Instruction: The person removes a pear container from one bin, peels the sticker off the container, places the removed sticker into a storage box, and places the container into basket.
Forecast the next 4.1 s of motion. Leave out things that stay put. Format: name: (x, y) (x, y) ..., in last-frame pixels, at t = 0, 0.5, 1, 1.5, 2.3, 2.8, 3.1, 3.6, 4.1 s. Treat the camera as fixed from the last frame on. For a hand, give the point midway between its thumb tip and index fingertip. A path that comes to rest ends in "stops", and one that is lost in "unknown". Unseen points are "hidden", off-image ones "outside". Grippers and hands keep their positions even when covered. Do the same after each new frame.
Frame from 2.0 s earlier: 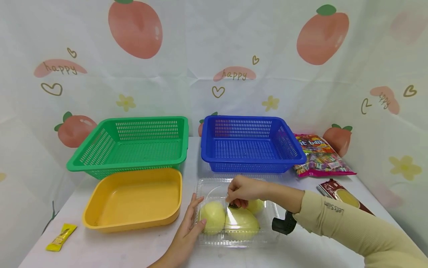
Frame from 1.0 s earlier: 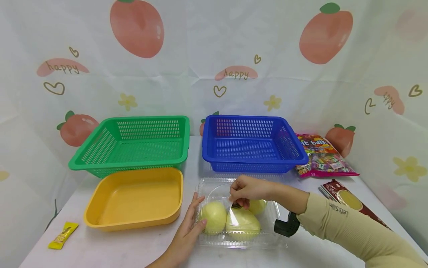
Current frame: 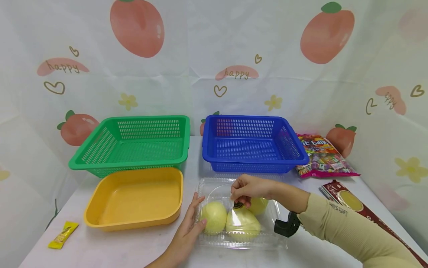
right hand: (234, 202) (236, 201) (237, 200) (239, 200) (241, 198) (233, 200) (225, 198) (231, 201) (230, 201)

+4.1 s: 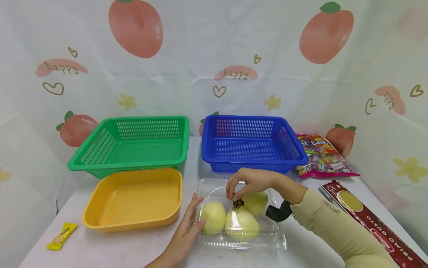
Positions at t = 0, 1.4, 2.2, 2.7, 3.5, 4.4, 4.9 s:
right hand: (229, 202) (237, 200) (239, 199) (241, 200) (243, 200) (245, 200) (247, 200)

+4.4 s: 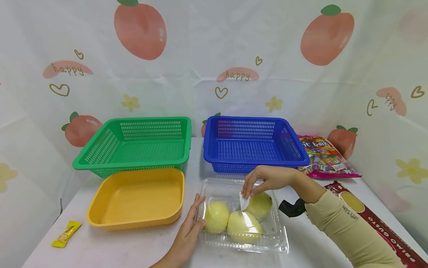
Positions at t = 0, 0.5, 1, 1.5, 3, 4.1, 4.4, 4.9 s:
right hand: (246, 200) (248, 199) (250, 201) (251, 201) (231, 199) (242, 197) (245, 197) (248, 198)

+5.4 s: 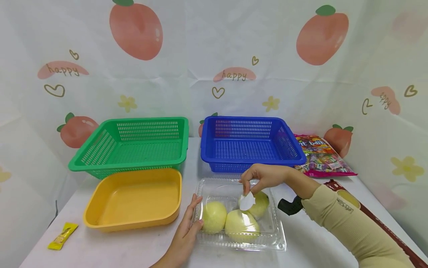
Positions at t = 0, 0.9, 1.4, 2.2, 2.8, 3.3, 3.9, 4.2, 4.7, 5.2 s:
round black and gold sticker: (247, 202) (250, 204) (251, 205) (253, 204) (254, 203) (258, 199) (248, 179) (243, 176) (233, 172) (218, 170)
right hand: (246, 198) (250, 200) (253, 200) (255, 200) (254, 200) (260, 196) (250, 176) (244, 173) (232, 168) (215, 165)

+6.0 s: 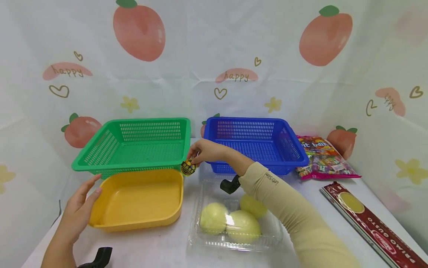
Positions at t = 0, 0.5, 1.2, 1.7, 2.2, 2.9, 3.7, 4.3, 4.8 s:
round black and gold sticker: (189, 167) (172, 178) (157, 181) (150, 187) (145, 191) (149, 197) (144, 195) (164, 195) (164, 195)
right hand: (186, 162) (169, 171) (154, 176) (147, 180) (143, 185) (140, 188) (139, 189) (141, 191) (143, 186)

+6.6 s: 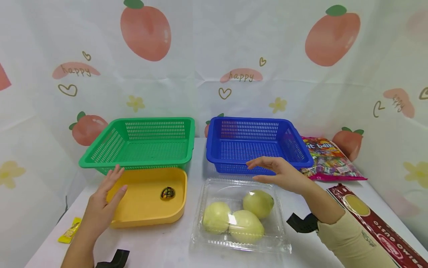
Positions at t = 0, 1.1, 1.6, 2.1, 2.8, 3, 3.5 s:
left hand: (121, 178) (189, 199) (206, 211) (210, 218) (214, 225) stops
right hand: (249, 175) (274, 216) (272, 221) (268, 225) (266, 228) stops

